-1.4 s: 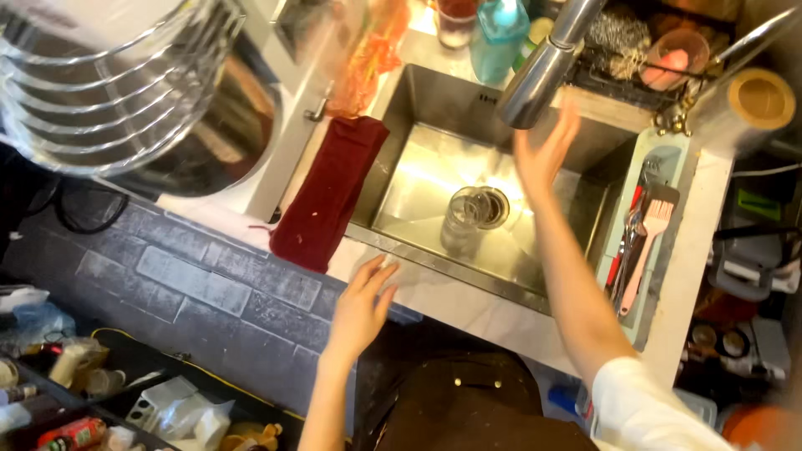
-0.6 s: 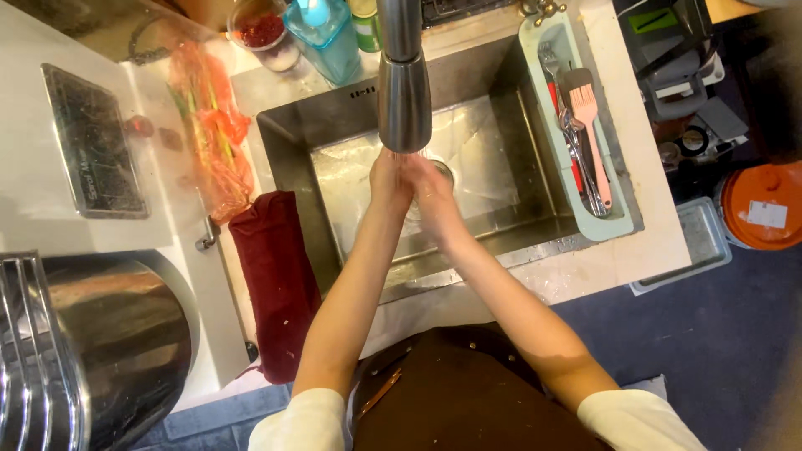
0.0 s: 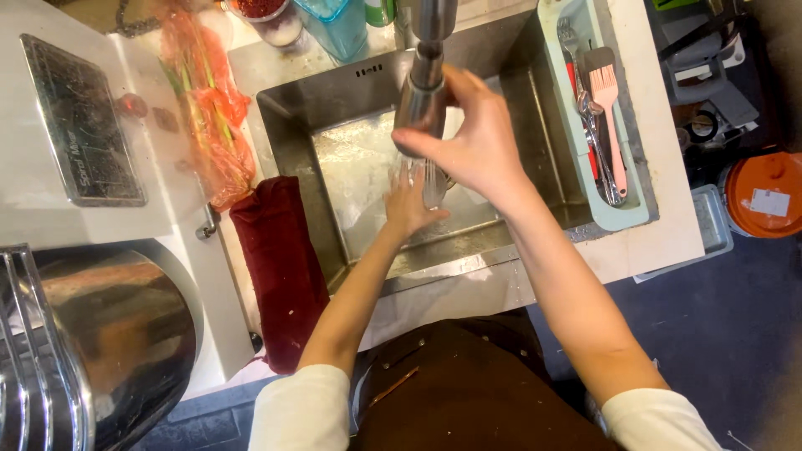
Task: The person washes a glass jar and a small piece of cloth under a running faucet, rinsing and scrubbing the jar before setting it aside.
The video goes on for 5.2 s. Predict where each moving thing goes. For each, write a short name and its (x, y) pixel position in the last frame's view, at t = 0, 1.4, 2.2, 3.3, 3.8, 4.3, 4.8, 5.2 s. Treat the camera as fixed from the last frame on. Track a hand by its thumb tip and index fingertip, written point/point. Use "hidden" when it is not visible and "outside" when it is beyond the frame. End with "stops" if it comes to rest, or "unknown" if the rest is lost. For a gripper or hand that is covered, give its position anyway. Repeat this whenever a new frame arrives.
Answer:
clear glass jar: (429, 185) (348, 201) (364, 195) (353, 200) (348, 202) (347, 200) (347, 202) (340, 209)
steel pull-out faucet spray head: (421, 110) (370, 147) (545, 127) (465, 43) (383, 88) (400, 62) (411, 56) (376, 83)
left hand: (444, 218)/(420, 160) (371, 223)/(324, 178) (384, 220)/(342, 172) (376, 222)/(332, 178) (372, 223)/(327, 179) (371, 222)/(325, 179) (370, 224)/(325, 180) (364, 230)/(318, 188)
right hand: (402, 134)/(420, 84) (357, 172)/(370, 142) (534, 159)/(554, 127) (462, 69)/(473, 6) (368, 117)/(391, 36) (386, 89)/(406, 16) (399, 81)/(419, 13) (364, 110)/(379, 45)

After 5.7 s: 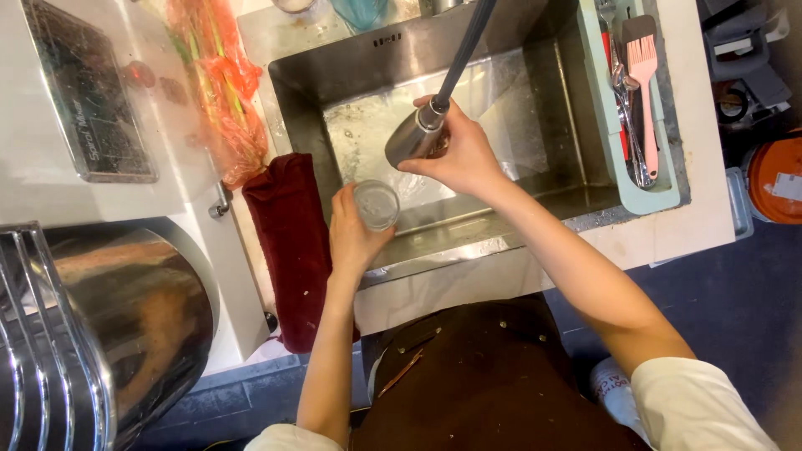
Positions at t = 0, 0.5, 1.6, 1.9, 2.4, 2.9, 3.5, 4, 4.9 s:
clear glass jar: (375, 205) (424, 175) (406, 170) (406, 170) (406, 170) (406, 170) (442, 148) stops
steel pull-out faucet spray head: (415, 135) (441, 132) (454, 99) (460, 60) (470, 70) stops
left hand: (390, 227)/(352, 181) (433, 193)/(407, 145) (432, 117)/(445, 117) (439, 100)/(459, 82) (397, 128)/(409, 116) (453, 104)/(468, 102) (449, 175)/(414, 129) stops
right hand: (402, 168)/(416, 105) (426, 163)/(447, 110) (434, 137)/(463, 76) (436, 115)/(471, 40) (436, 76)/(428, 81) (536, 50)/(516, 60) (511, 184)/(518, 172) stops

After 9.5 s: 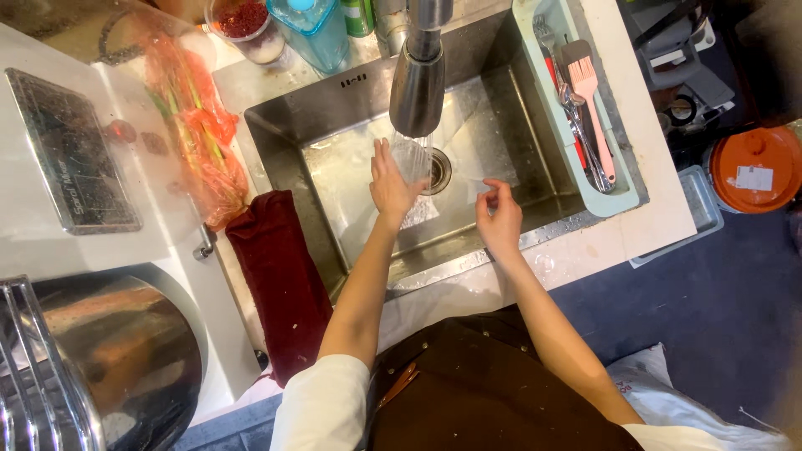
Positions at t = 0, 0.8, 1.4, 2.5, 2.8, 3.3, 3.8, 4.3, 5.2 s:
clear glass jar: (410, 163) (427, 164) (420, 163) (424, 170) stops
dark red scrubbing cloth: (242, 20) (242, 20) (267, 6) outside outside (271, 34) (279, 39) outside outside
left hand: (425, 182)/(382, 142) (427, 199)/(409, 131) (258, 4)/outside outside outside (273, 13)/outside (267, 48)/(270, 28) outside outside
right hand: (480, 196)/(486, 183) (463, 135)/(411, 155) (454, 137)/(420, 135) (453, 150)/(422, 152) stops

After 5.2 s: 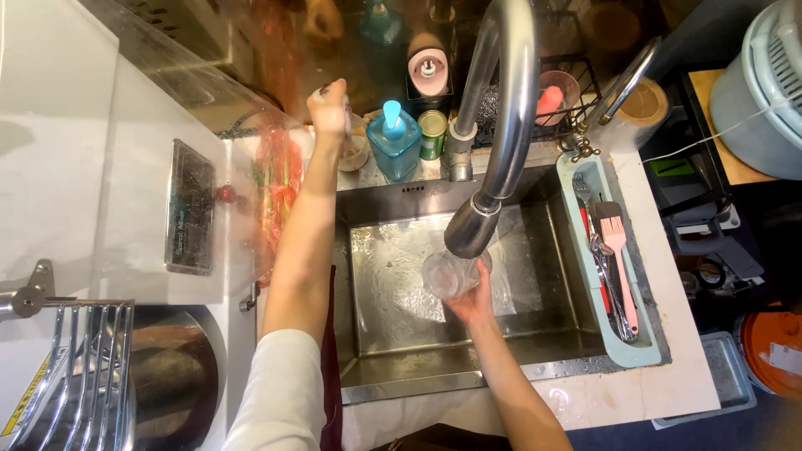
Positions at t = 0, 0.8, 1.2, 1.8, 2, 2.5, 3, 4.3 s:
clear glass jar: (452, 274) (455, 267) (481, 255) (441, 188) (441, 175) (456, 266) (459, 268) (441, 267)
dark red scrubbing cloth: (328, 93) (377, 169) (441, 312) (407, 316) (399, 315) (464, 272) (460, 288) (447, 293)
left hand: (342, 79)/(341, 94) (368, 153)/(379, 141) (441, 290)/(446, 291) (401, 294)/(415, 299) (392, 292)/(405, 294) (464, 284)/(469, 265) (458, 294)/(462, 291) (434, 299)/(455, 283)
right hand: (481, 258)/(454, 255) (484, 253)/(455, 253) (487, 251)/(475, 248) (452, 218)/(460, 167) (449, 209)/(450, 160) (492, 239)/(452, 239) (485, 243)/(458, 239) (473, 245)/(459, 241)

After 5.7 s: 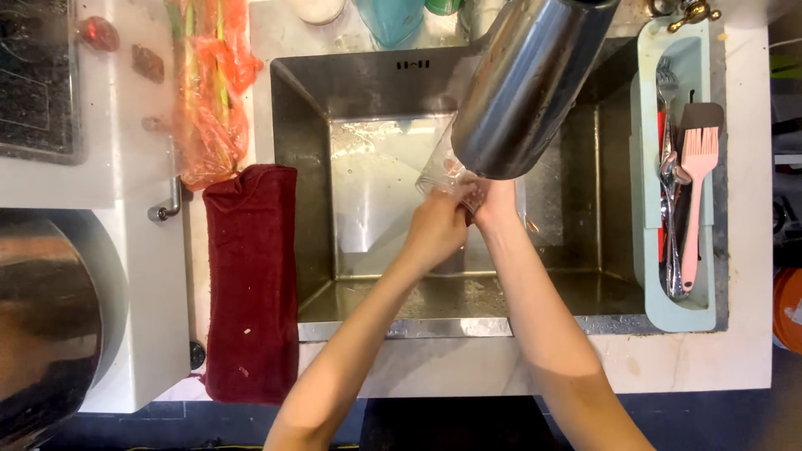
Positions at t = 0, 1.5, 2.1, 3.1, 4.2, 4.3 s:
clear glass jar: (451, 169) (434, 167) (420, 171) (435, 177) (430, 180) (435, 189)
dark red scrubbing cloth: (470, 200) hidden hidden hidden (465, 211) (457, 211)
left hand: (457, 215)/(469, 191) (488, 166)/(483, 139) (473, 180)/(457, 141) (438, 201)/(442, 183) (458, 200)/(474, 194) (455, 202)/(471, 191)
right hand: (493, 146)/(465, 147) (492, 145)/(471, 135) (488, 141)/(466, 130) (476, 143)/(461, 140) (509, 134)/(476, 125) (508, 131)/(472, 121)

